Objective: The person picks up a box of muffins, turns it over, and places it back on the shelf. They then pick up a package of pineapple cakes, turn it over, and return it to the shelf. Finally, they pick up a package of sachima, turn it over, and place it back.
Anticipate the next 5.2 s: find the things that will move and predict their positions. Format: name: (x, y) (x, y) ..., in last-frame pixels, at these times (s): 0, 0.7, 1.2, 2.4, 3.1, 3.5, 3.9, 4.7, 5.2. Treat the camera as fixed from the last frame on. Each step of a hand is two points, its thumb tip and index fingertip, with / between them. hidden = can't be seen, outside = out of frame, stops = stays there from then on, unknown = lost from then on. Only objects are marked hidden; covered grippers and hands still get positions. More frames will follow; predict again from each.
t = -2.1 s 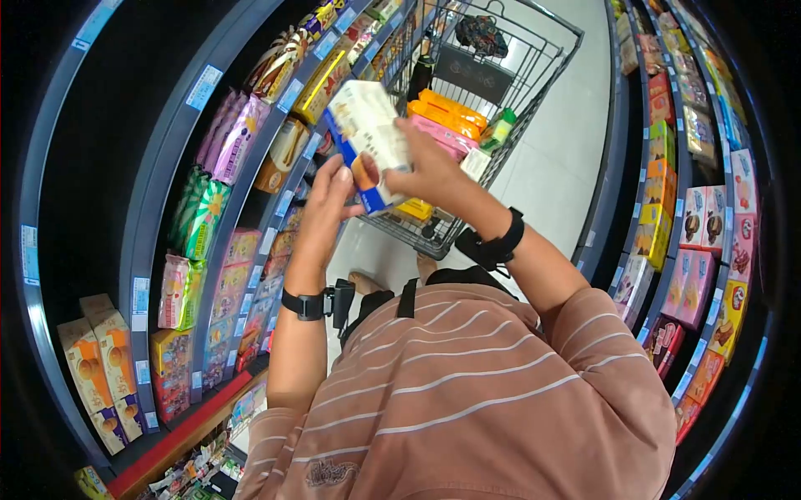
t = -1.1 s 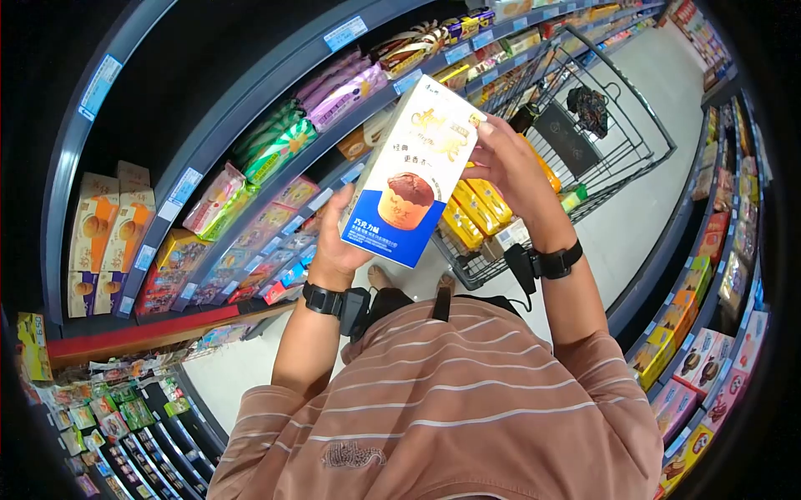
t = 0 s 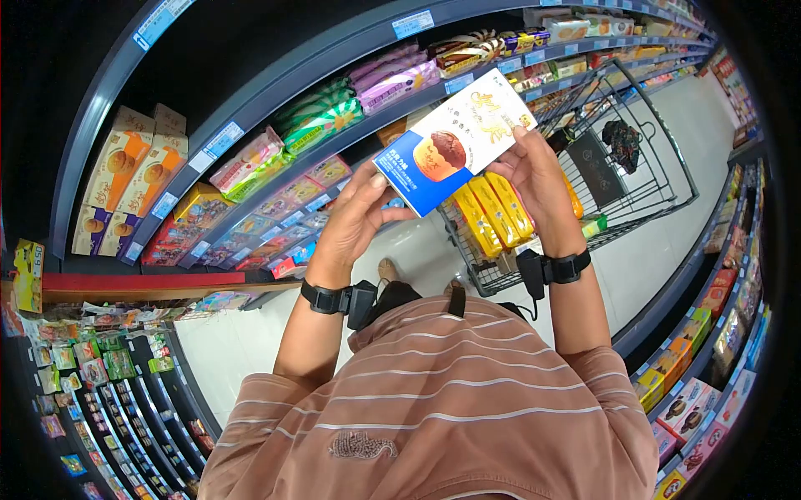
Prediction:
blue and white chocolate muffin box: (454, 141) (468, 140) (469, 139) (466, 157) (460, 151) (461, 152) (465, 158) (463, 162) (473, 163)
left hand: (380, 174)/(397, 153) (427, 202)/(397, 144) (426, 210)/(398, 150) (425, 225)/(385, 140) (420, 219)/(372, 149) (436, 213)/(387, 139) (448, 222)/(405, 141) (449, 225)/(407, 143) (441, 217)/(384, 143)
right hand: (521, 125)/(502, 119) (537, 123)/(510, 109) (529, 123)/(495, 119) (551, 124)/(514, 120) (551, 131)/(517, 115) (534, 143)/(503, 136) (524, 151)/(491, 146) (513, 151)/(480, 149) (538, 145)/(509, 129)

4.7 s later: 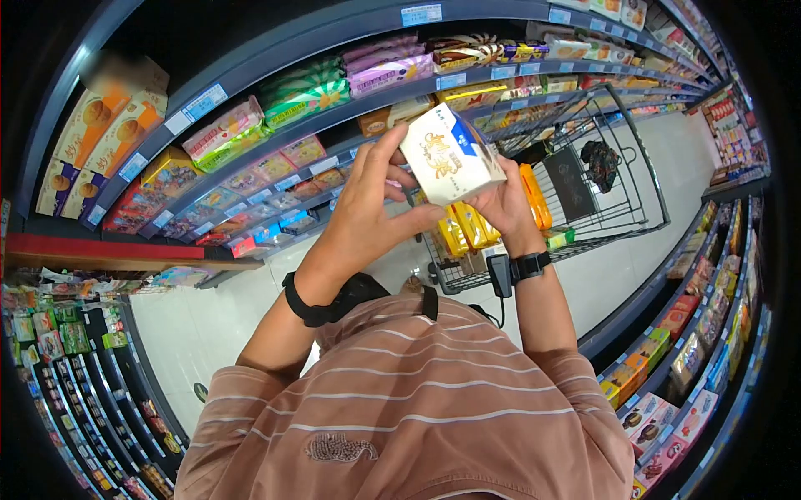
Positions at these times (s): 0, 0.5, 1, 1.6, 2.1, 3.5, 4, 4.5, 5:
blue and white chocolate muffin box: (452, 155) (462, 158) (463, 151) (436, 156) (423, 177) (352, 144) (352, 154) (369, 133) (370, 132)
left hand: (433, 215)/(403, 126) (425, 207)/(377, 124) (402, 204)/(373, 129) (379, 197)/(388, 169) (358, 163)/(395, 181) (321, 166)/(350, 148) (319, 164)/(351, 147) (307, 163)/(326, 142) (294, 154)/(301, 138)
right hand: (499, 153)/(466, 147) (527, 150)/(499, 131) (534, 152)/(509, 124) (452, 193)/(482, 113) (452, 219)/(458, 129) (381, 197)/(394, 115) (386, 203)/(390, 121) (432, 160)/(423, 115) (450, 132)/(434, 117)

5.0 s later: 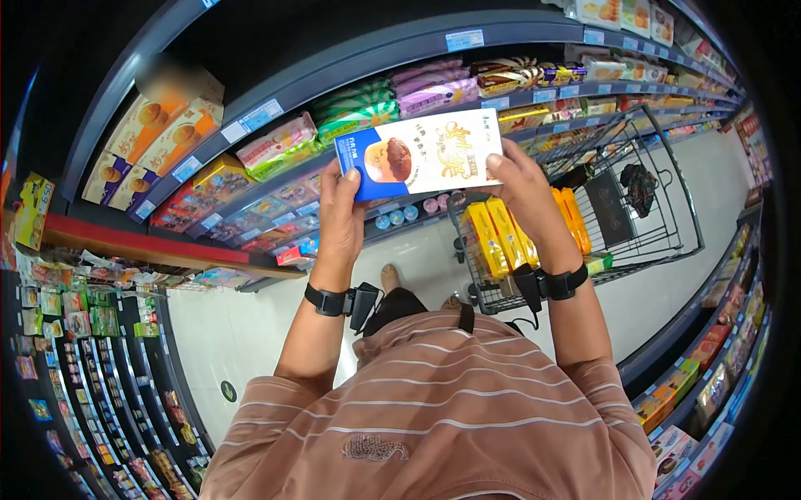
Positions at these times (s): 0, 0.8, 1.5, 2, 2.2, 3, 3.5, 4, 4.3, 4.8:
blue and white chocolate muffin box: (419, 154) (422, 147) (414, 169) (376, 166) (374, 163) (435, 163) (431, 124) (346, 86) (298, 41) (264, 57)
left hand: (348, 170)/(354, 156) (349, 183)/(333, 144) (407, 216)/(377, 124) (320, 181)/(335, 146) (324, 182)/(330, 143) (386, 212)/(395, 173) (382, 183)/(370, 153) (267, 108)/(268, 72) (236, 89)/(220, 74) (252, 153)/(241, 134)
right hand: (493, 156)/(478, 141) (506, 167)/(495, 110) (431, 206)/(424, 131) (444, 208)/(452, 128) (441, 207)/(447, 134) (475, 134)/(450, 134) (477, 119)/(466, 102) (431, 72)/(423, 50) (359, 25)/(369, 7) (309, 44)/(320, 25)

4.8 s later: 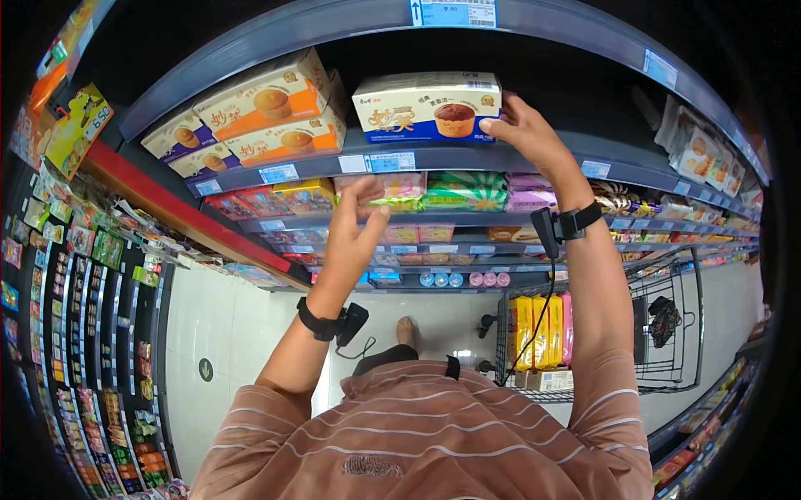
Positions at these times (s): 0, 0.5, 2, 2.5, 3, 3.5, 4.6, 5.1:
blue and white chocolate muffin box: (428, 107) (408, 110) stops
blue and white chocolate muffin box: (556, 380) (556, 380) (568, 376) (562, 375) (607, 335) (593, 320) (552, 285) (559, 296)
left hand: (385, 210)/(374, 179) (401, 236)/(395, 209) (499, 310)/(492, 301) (507, 311)/(502, 302) (534, 313)/(533, 302) (574, 308)/(569, 302) (522, 286)/(528, 273) (505, 271)/(500, 250)
right hand: (483, 122)/(486, 98) (470, 122)/(477, 99) (554, 367)/(570, 377) (566, 363)/(574, 381) (611, 347)/(615, 342) (598, 340)/(606, 305) (581, 317)/(574, 296) (593, 319)/(583, 296)

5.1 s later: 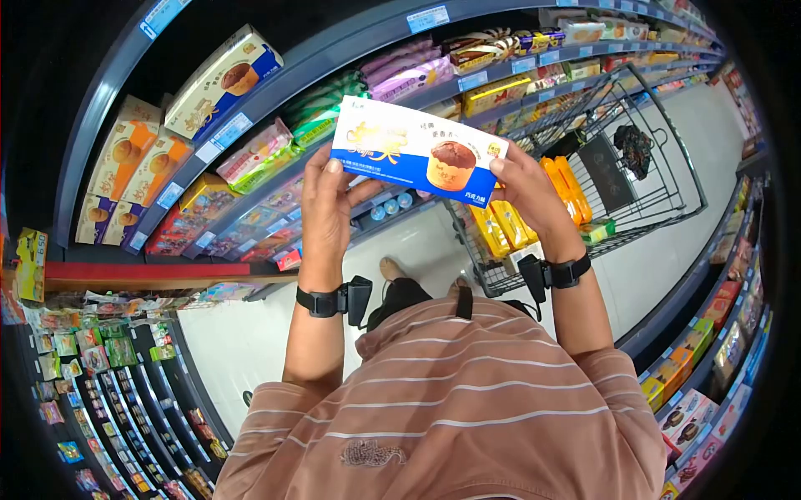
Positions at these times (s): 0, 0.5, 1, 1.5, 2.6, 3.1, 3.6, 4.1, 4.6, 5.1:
blue and white chocolate muffin box: (419, 151) (418, 156) (397, 170) (409, 163) (444, 163) (439, 162) (447, 173) (447, 175) (420, 153) (380, 169)
left hand: (334, 158)/(342, 143) (328, 168)/(339, 152) (304, 172)/(337, 158) (290, 173)/(331, 158) (398, 208)/(390, 176) (401, 206)/(393, 171) (432, 228)/(421, 188) (434, 228)/(423, 187) (344, 182)/(359, 172) (325, 199)/(360, 191)
right hand: (495, 159)/(480, 143) (494, 161)/(483, 134) (472, 207)/(469, 135) (485, 172)/(480, 135) (495, 163)/(466, 160) (490, 165)/(460, 162) (484, 163)/(458, 169) (487, 164)/(462, 169) (498, 149)/(489, 129) (454, 201)/(431, 144)

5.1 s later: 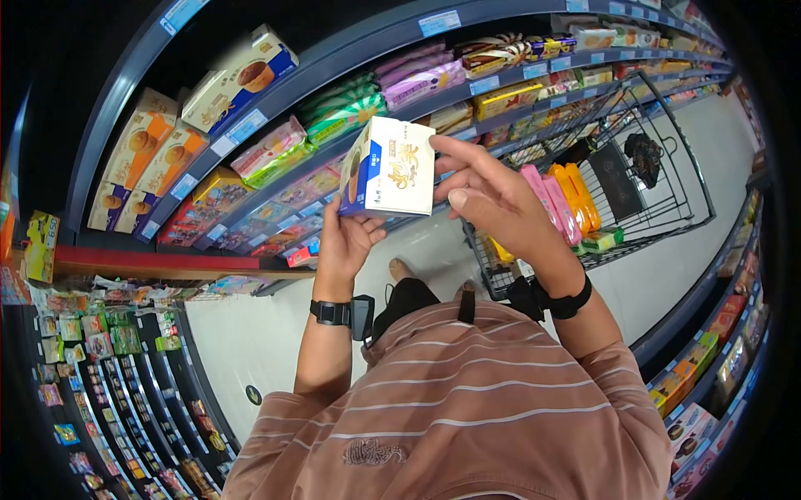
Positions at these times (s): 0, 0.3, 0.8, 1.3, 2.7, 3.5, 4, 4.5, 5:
blue and white chocolate muffin box: (388, 167) (364, 199) (328, 190) (276, 207) (248, 186) (234, 189) (239, 181) (248, 147) (224, 100)
left hand: (335, 195)/(370, 189) (317, 196)/(338, 177) (281, 183)/(307, 161) (228, 193)/(260, 166) (192, 192)/(225, 156) (180, 205)/(218, 175) (192, 211)/(202, 167) (204, 194)/(200, 160) (192, 158)/(178, 133)
right hand: (456, 198)/(437, 144) (424, 226)/(416, 155) (363, 257)/(361, 166) (327, 263)/(288, 196) (287, 203)/(298, 169) (283, 196)/(241, 154) (282, 159)/(303, 122) (302, 125)/(318, 101) (266, 85)/(294, 35)

